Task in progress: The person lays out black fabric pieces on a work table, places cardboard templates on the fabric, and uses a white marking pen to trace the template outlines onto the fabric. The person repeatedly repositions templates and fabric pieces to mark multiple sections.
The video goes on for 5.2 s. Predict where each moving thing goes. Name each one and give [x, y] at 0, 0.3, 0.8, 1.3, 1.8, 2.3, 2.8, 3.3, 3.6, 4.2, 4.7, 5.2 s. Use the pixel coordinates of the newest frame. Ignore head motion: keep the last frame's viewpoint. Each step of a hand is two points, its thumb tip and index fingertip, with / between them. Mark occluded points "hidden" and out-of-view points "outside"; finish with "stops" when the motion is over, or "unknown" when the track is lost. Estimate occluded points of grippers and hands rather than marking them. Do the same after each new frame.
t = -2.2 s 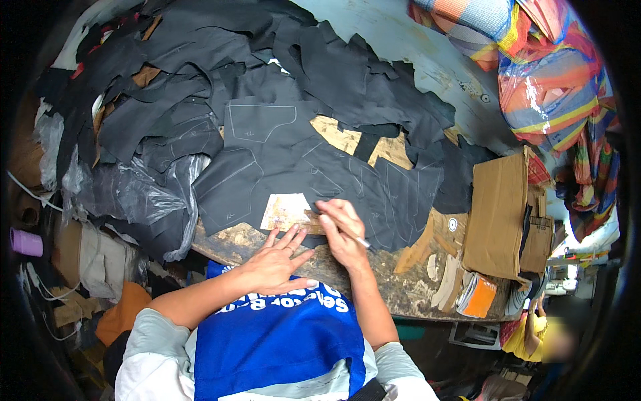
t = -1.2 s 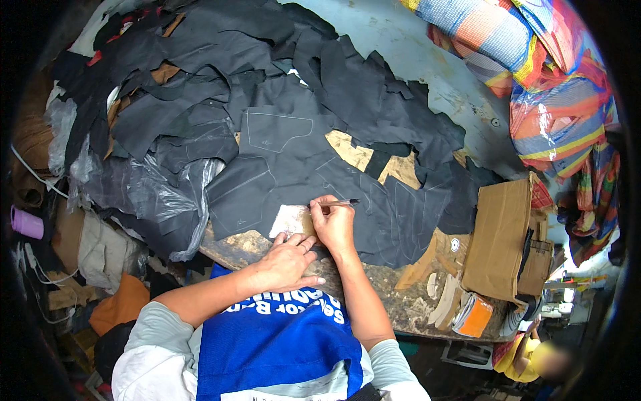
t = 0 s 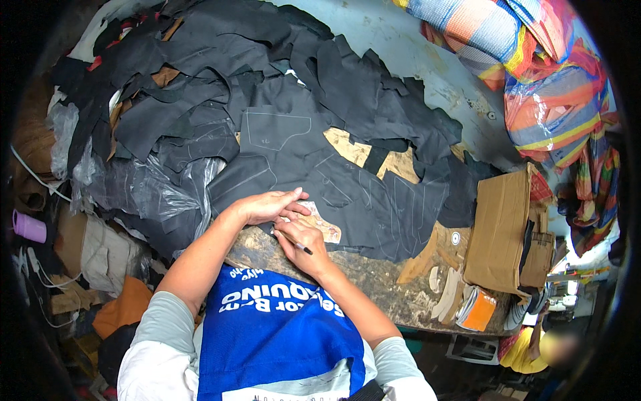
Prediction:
white marking pen: [296, 245] [296, 246] [371, 253] [330, 216] [337, 221] [345, 298] [476, 350] [459, 331] [442, 317] [433, 310] [454, 334] hidden
wide stepped cardboard template: [311, 224] [312, 224] [312, 225] [298, 253] [303, 258] [321, 257] [496, 309] [472, 300] [459, 296] [451, 286] [470, 306] [454, 302]
long curved beige template: [445, 294] [445, 294] [445, 294] [445, 294] [445, 294] [445, 294] [445, 294] [445, 294] [445, 294] [430, 286] [420, 270] [420, 270]
rounded beige template: [455, 300] [455, 300] [455, 300] [455, 300] [455, 300] [455, 300] [455, 300] [455, 300] [450, 296] [440, 290] [442, 296] [446, 282]
left hand: [299, 188]/[307, 199] [301, 190]/[307, 198] [307, 211]/[307, 201] [287, 276]/[303, 256] [287, 271]/[301, 241] [288, 258]/[292, 230] [285, 247]/[284, 218] [280, 221]/[278, 220] [267, 212]/[268, 211] [237, 195]/[244, 194] [238, 195]/[244, 197] [219, 189]/[227, 186]
right hand: [278, 236]/[279, 229] [277, 242]/[280, 238] [356, 241]/[358, 243] [308, 207]/[311, 208] [319, 208]/[322, 207] [330, 274]/[333, 267] [484, 325]/[488, 328] [463, 313]/[466, 313] [451, 307]/[453, 305] [443, 298]/[445, 299] [460, 320]/[462, 323] [426, 281]/[438, 286]

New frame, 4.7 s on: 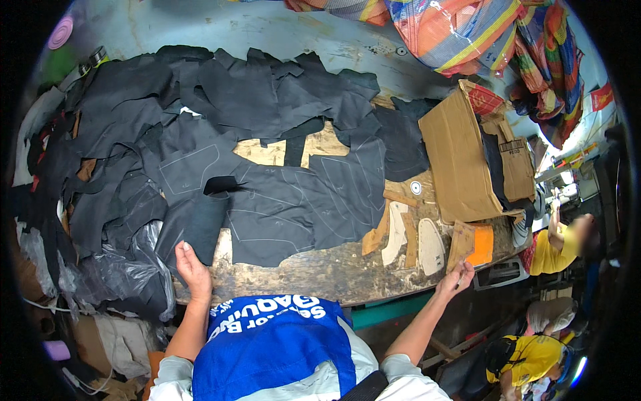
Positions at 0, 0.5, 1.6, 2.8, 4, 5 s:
white marking pen: [460, 278] hidden [407, 262] [389, 239] [397, 235] [392, 237]
wide stepped cardboard template: [462, 246] [441, 251] [441, 251] hidden hidden hidden
large black fabric piece with traced outlines: [268, 204] [269, 204] [271, 204] [267, 203] [276, 205] [285, 202]
rounded beige template: [431, 247] [426, 233] [430, 245] stops
narrow brown cardboard strip: [411, 241] [410, 231] [398, 198] stops
left hand: [185, 244]/[192, 243] [171, 245]/[177, 239] [168, 245]/[170, 239] [167, 244]/[169, 236] [188, 225]/[189, 216] [265, 218]/[243, 170]
right hand: [460, 262]/[463, 264] [404, 241]/[420, 240] [397, 244]/[405, 245] [384, 229]/[399, 221] [393, 222]/[404, 214] [389, 223]/[400, 215]

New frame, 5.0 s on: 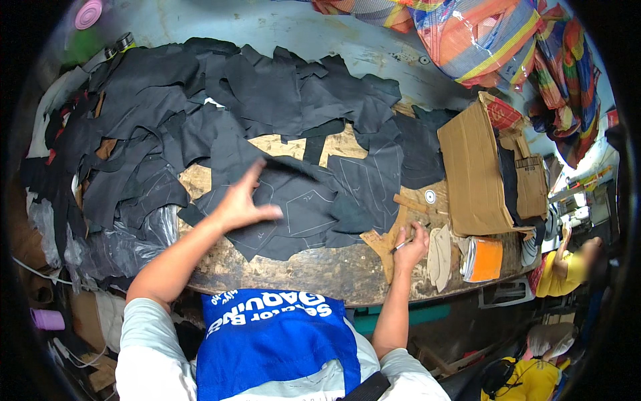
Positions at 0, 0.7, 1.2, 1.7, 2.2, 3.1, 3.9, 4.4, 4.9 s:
white marking pen: [403, 244] [405, 243] [407, 240] [406, 239] [393, 243] [306, 127] [331, 50] [374, 145] [339, 96]
large black fabric piece with traced outlines: [301, 200] [297, 196] [347, 156] [235, 159] [160, 152] stops
brown Y-shaped cardboard template: [385, 248] [385, 248] [385, 248] [385, 248] [379, 233] hidden [395, 219] stops
long curved beige template: hidden hidden hidden hidden [410, 217] [420, 209] stops
black fabric piece with rounded end: [262, 92] [262, 92] [262, 92] [262, 92] [262, 92] [263, 89] [292, 82] [273, 145] [299, 98]
left hand: [279, 212]/[262, 163] [247, 164]/[242, 160] [328, 19]/[332, 31] [153, 151]/[149, 145] [152, 183]/[143, 164] [176, 164]/[159, 131] [217, 177]/[203, 152] [181, 150]/[238, 113] [162, 192]/[157, 180]
right hand: [401, 229]/[413, 222] [398, 227]/[413, 223] [397, 228]/[411, 223] [399, 228]/[412, 223] [381, 235]/[397, 223] [301, 116]/[306, 112] [323, 59]/[330, 55] [344, 134]/[359, 123] [318, 81]/[324, 72]

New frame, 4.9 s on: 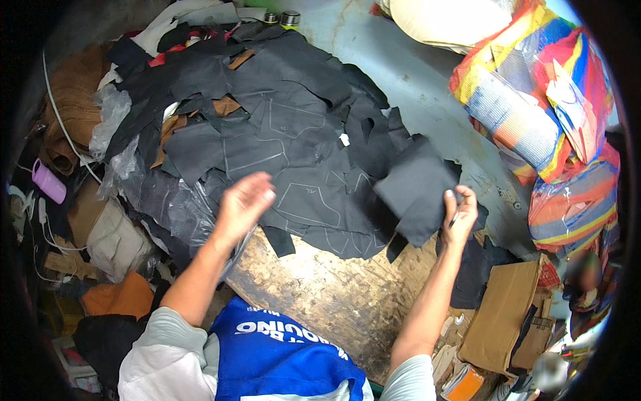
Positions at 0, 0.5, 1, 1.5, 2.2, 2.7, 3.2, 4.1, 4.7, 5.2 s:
white marking pen: [456, 214] [308, 215] [323, 240] [401, 289] [379, 319] [409, 320] [393, 317] [382, 310] stops
broad black fabric piece with notched edge: [195, 150] [197, 150] [188, 171] [327, 218] [335, 283] [354, 296] [358, 297] [215, 179] [179, 88] [179, 88]
irregular tapered black fabric piece: hidden hidden hidden hidden hidden hidden [268, 84] [268, 84] [268, 84] [258, 56]
left hand: [269, 194]/[268, 177] [183, 147]/[162, 137] [155, 138]/[167, 130] [241, 184]/[272, 155] [302, 268]/[293, 243] [318, 279]/[315, 255] [316, 263]/[328, 254] [187, 152]/[201, 152] [211, 99]/[211, 70] [231, 41]/[244, 26]
right hand: [447, 191]/[456, 187] [285, 226]/[300, 202] [307, 228]/[287, 211] [367, 257]/[366, 235] [367, 310]/[390, 305] [398, 303]/[413, 297] [376, 309]/[389, 308] [378, 299]/[384, 301] stops

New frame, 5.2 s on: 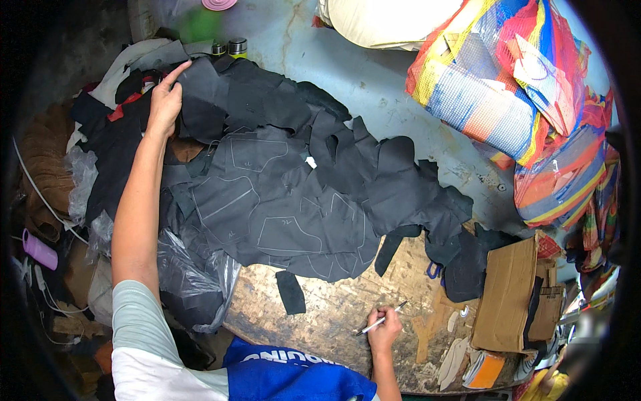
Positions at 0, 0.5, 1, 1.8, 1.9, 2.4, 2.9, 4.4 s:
white marking pen: [381, 320] [370, 311] [423, 334] [399, 340] [386, 325] [263, 243] [333, 232] [266, 259]
large black fabric piece with traced outlines: [282, 206] [282, 206] [282, 206] [282, 206] [282, 206] [282, 206] [324, 196] [298, 218]
irregular tapered black fabric piece: [203, 100] [268, 162] [325, 267] [339, 283] [292, 238] [177, 147] [177, 147] [157, 124]
left hand: [177, 86]/[188, 68] [197, 131]/[227, 116] [302, 301]/[306, 254] [280, 250]/[283, 244] [229, 200]/[231, 196] [160, 176]/[150, 155] [216, 223]/[209, 184] [145, 111]/[151, 104]
right hand: [375, 310]/[380, 311] [348, 303]/[358, 283] [399, 310]/[405, 301] [381, 321]/[391, 315] [362, 315]/[377, 304] [263, 252]/[257, 225] [318, 208]/[320, 201] [262, 263]/[253, 233]

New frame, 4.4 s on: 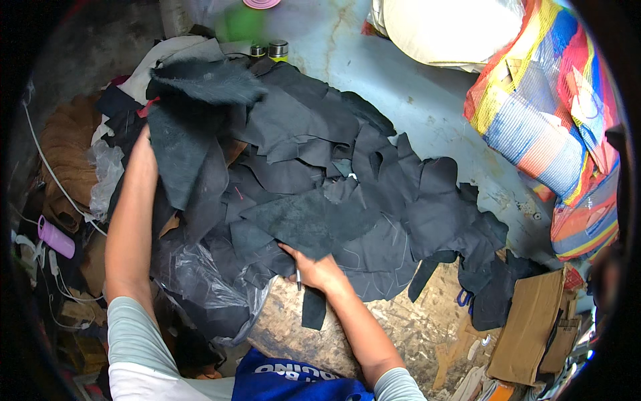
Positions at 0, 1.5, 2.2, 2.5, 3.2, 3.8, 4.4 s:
white marking pen: [298, 276] [449, 326] [479, 331] [450, 323] [413, 336] [466, 364] [435, 341]
large black fabric piece with traced outlines: [335, 236] [388, 271] stops
irregular tapered black fabric piece: [190, 125] [199, 186] stops
long rectangular black fabric strip: [208, 190] [352, 293] [387, 321] [371, 328] [355, 320] [387, 328] [356, 343]
left hand: [178, 111]/[184, 104] [283, 243]/[320, 240] [315, 286]/[329, 276] [308, 313]/[309, 305] [285, 312]/[286, 312] [278, 299]/[284, 292] [284, 308]/[283, 296]
right hand: [293, 279]/[286, 248] [407, 319]/[416, 316] [459, 334]/[472, 335] [444, 322]/[456, 313] [402, 331]/[428, 320] [470, 334]/[470, 328] [433, 327]/[444, 322]

